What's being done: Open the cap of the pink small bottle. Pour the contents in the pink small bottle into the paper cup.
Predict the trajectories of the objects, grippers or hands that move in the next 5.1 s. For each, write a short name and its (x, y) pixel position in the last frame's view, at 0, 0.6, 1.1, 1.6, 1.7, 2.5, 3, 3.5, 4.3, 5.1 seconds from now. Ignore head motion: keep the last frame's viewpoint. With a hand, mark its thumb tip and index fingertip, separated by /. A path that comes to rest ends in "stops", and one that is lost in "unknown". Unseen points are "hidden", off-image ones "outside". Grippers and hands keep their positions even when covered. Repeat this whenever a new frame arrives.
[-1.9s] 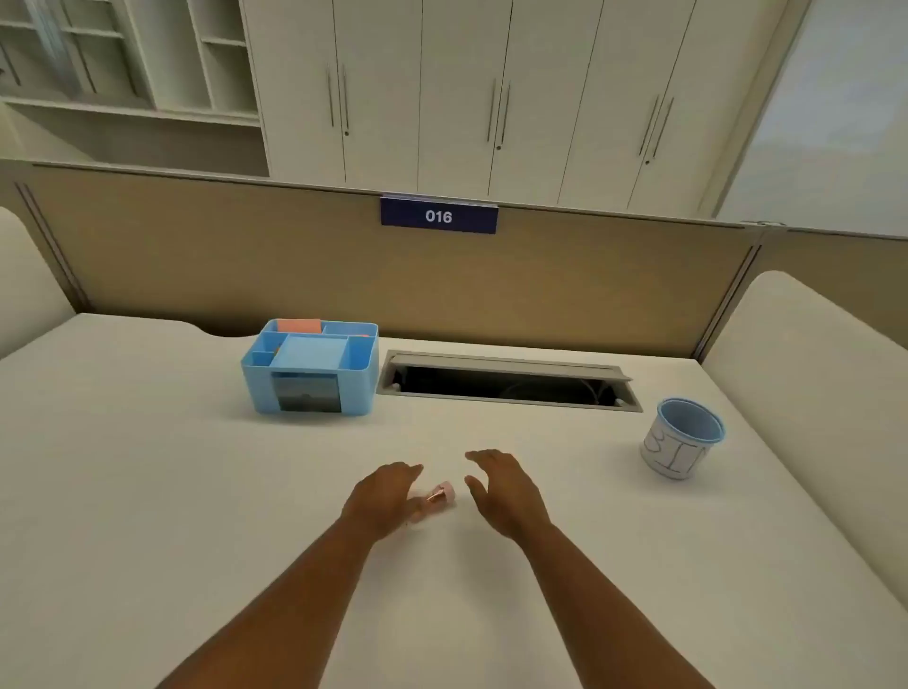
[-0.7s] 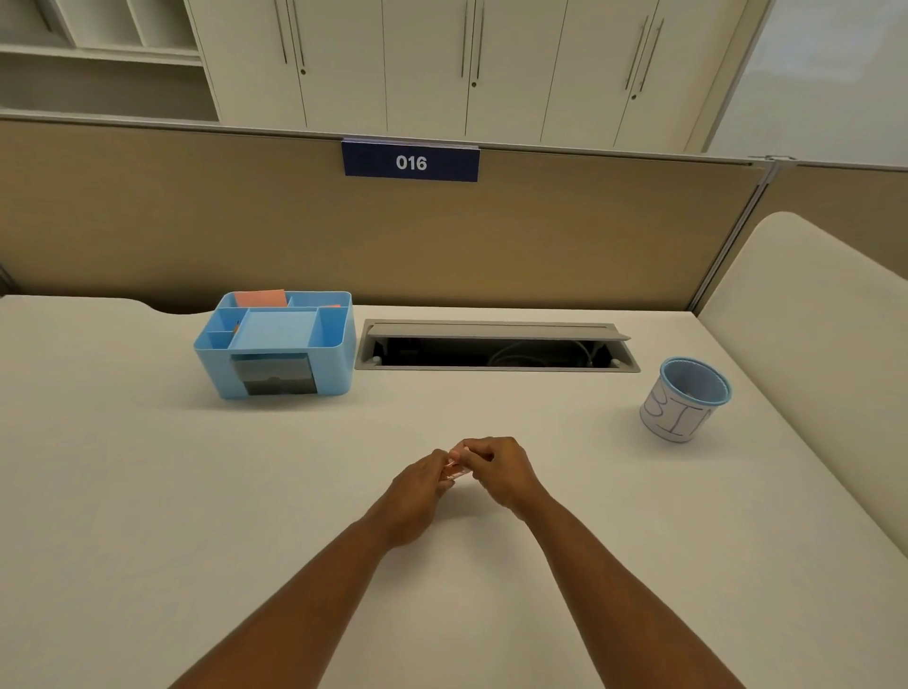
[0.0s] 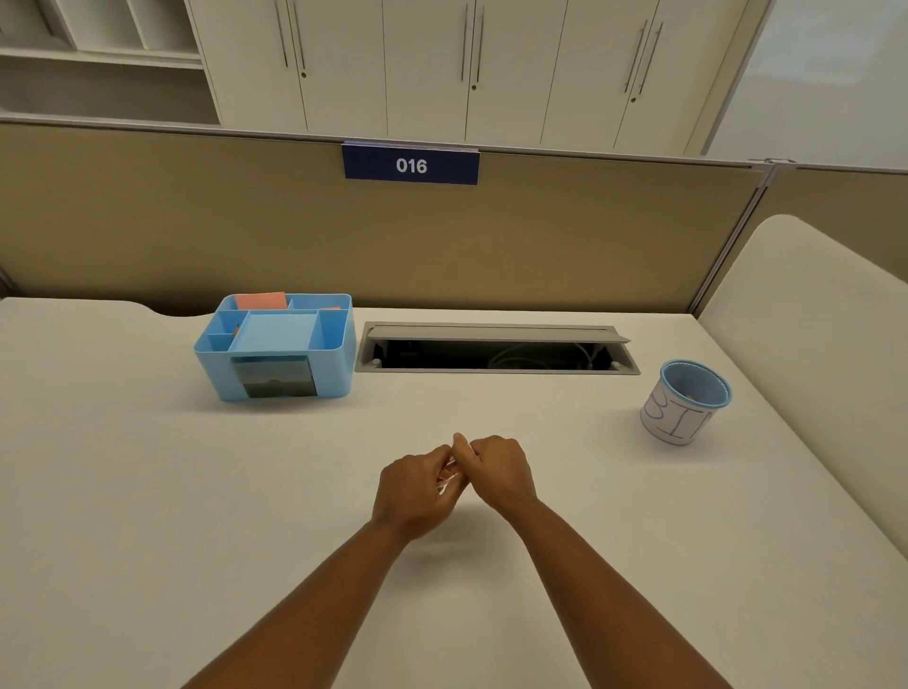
small clear pink bottle: (447, 476) (444, 471) (435, 453) (429, 445) (440, 445) (681, 416) (727, 387) (722, 377) (716, 371) (709, 368)
pink bottle cap: hidden hidden (486, 455) (481, 497) stops
left hand: (466, 466)/(458, 457) (465, 466)/(445, 476) (445, 461)/(439, 448) (450, 453)/(431, 441) (460, 449)/(441, 439) (603, 442)/(580, 419) (604, 469)/(586, 429) (668, 426)/(666, 375) (666, 452)/(675, 383) (663, 457)/(676, 380)
right hand: (456, 435)/(471, 479) (455, 430)/(459, 471) (477, 455)/(477, 451) (477, 499)/(479, 486) (482, 498)/(491, 470) (697, 424)/(692, 426) (733, 384)/(756, 372) (712, 377)/(753, 359) (712, 367)/(743, 339) (707, 362)/(733, 334)

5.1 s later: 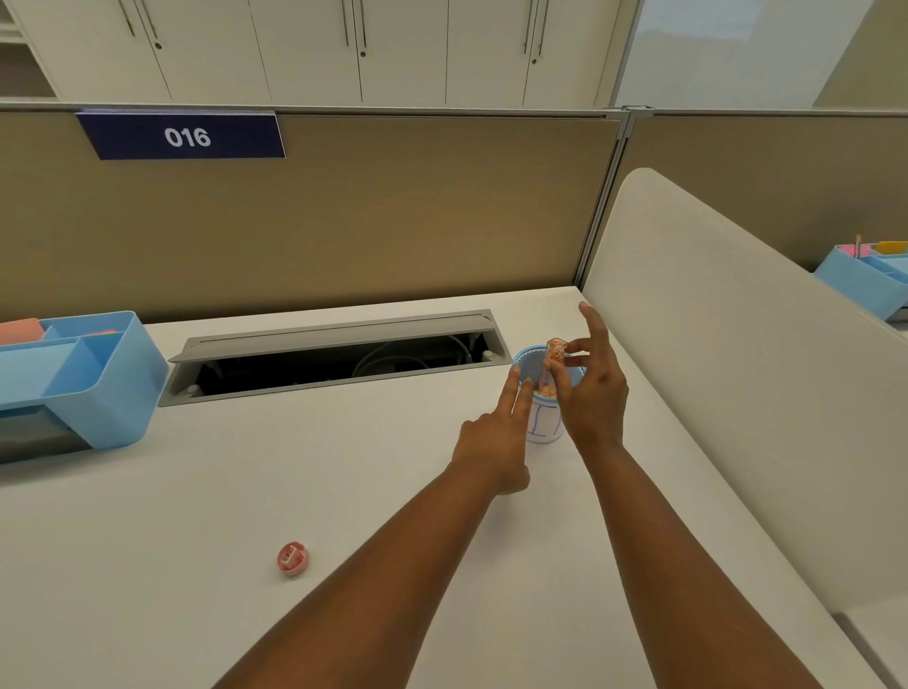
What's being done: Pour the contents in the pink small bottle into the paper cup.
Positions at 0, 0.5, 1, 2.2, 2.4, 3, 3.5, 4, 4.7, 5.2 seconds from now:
small clear pink bottle: (555, 357) (558, 357) (558, 370) (563, 346) (539, 333) (549, 327) (546, 333) (532, 331) (561, 356) (562, 351)
left hand: (518, 465)/(526, 373) (518, 464)/(528, 373) (520, 463)/(531, 374) (568, 360)/(556, 347) (555, 346)/(529, 319) (567, 331)/(538, 308) (561, 340)/(537, 312) (547, 340)/(526, 308) (578, 388)/(542, 319) (559, 386)/(526, 342)
right hand: (551, 351)/(576, 314) (555, 349)/(588, 311) (553, 365)/(561, 348) (562, 347)/(573, 321) (581, 357)/(580, 338) (566, 384)/(558, 337) (554, 388)/(550, 340) (569, 379)/(553, 355) (558, 358)/(591, 310) (562, 350)/(576, 325)

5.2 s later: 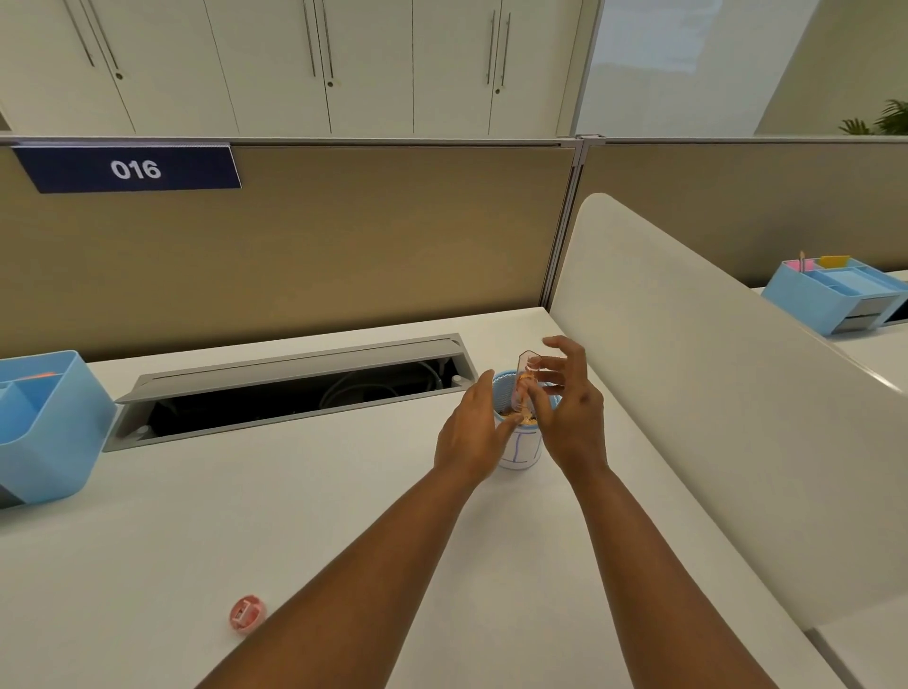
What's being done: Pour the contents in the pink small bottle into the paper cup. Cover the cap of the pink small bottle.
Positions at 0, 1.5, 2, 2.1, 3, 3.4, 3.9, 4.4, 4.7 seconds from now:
small clear pink bottle: (525, 376) (499, 361) (507, 367) (518, 374) (546, 370) (516, 373) (263, 434) (66, 526) (46, 552)
pink bottle cap: (247, 614) (247, 614) (247, 614) (247, 614) (247, 614) (247, 614) (247, 614) (242, 608) (120, 504)
left hand: (524, 411)/(491, 368) (506, 365)/(482, 343) (511, 375)/(494, 333) (526, 382)/(505, 332) (489, 403)/(474, 378) (480, 407)/(461, 380) (261, 435)/(251, 414) (61, 519)/(55, 497) (51, 542)/(56, 527)
right hand: (525, 376)/(538, 349) (532, 409)/(522, 378) (544, 392)/(549, 391) (543, 383)/(548, 373) (553, 364)/(574, 341) (529, 375)/(535, 375) (334, 461)/(337, 478) (251, 617)/(241, 606) (100, 505)/(140, 472)

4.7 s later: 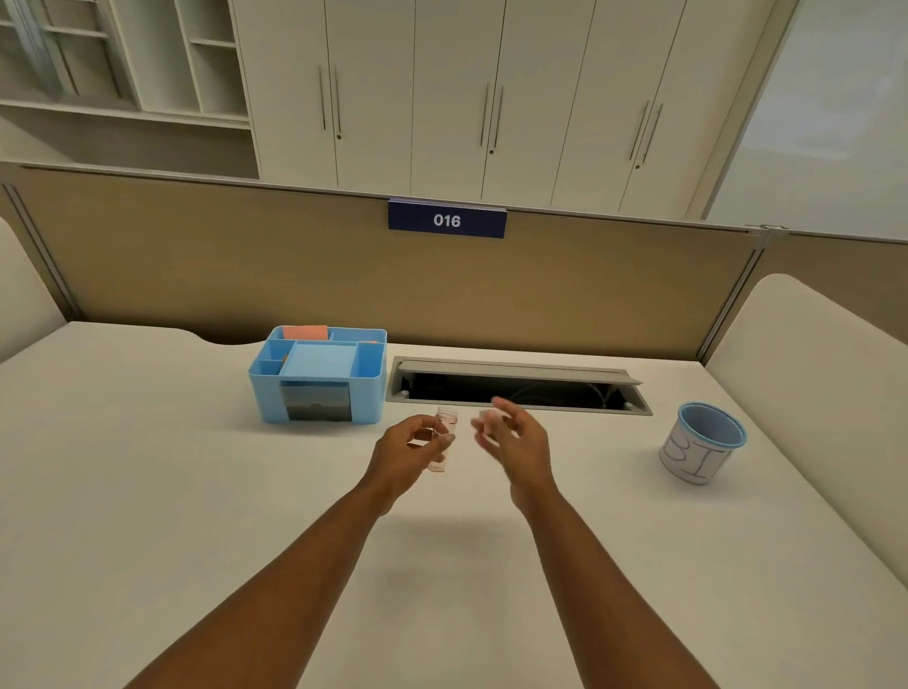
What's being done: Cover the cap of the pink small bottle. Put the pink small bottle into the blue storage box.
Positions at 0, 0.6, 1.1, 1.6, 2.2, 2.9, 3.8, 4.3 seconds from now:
small clear pink bottle: (443, 438) (441, 440) (439, 444) (440, 463) (428, 452) (389, 405) (321, 368) (313, 369)
pink bottle cap: (490, 419) (449, 400) (452, 417) (458, 436) (444, 442) (412, 400) (343, 366) (336, 368)
left hand: (450, 432)/(445, 426) (446, 426)/(444, 413) (446, 435)/(445, 424) (450, 453)/(457, 447) (450, 455)/(438, 436) (324, 425)/(300, 388) (299, 423)/(283, 370) (298, 429)/(284, 369)
right hand: (483, 416)/(489, 406) (455, 399)/(453, 386) (454, 414)/(448, 403) (461, 436)/(451, 422) (445, 429)/(449, 435) (399, 401)/(411, 396) (339, 360)/(353, 355) (331, 366)/(343, 356)

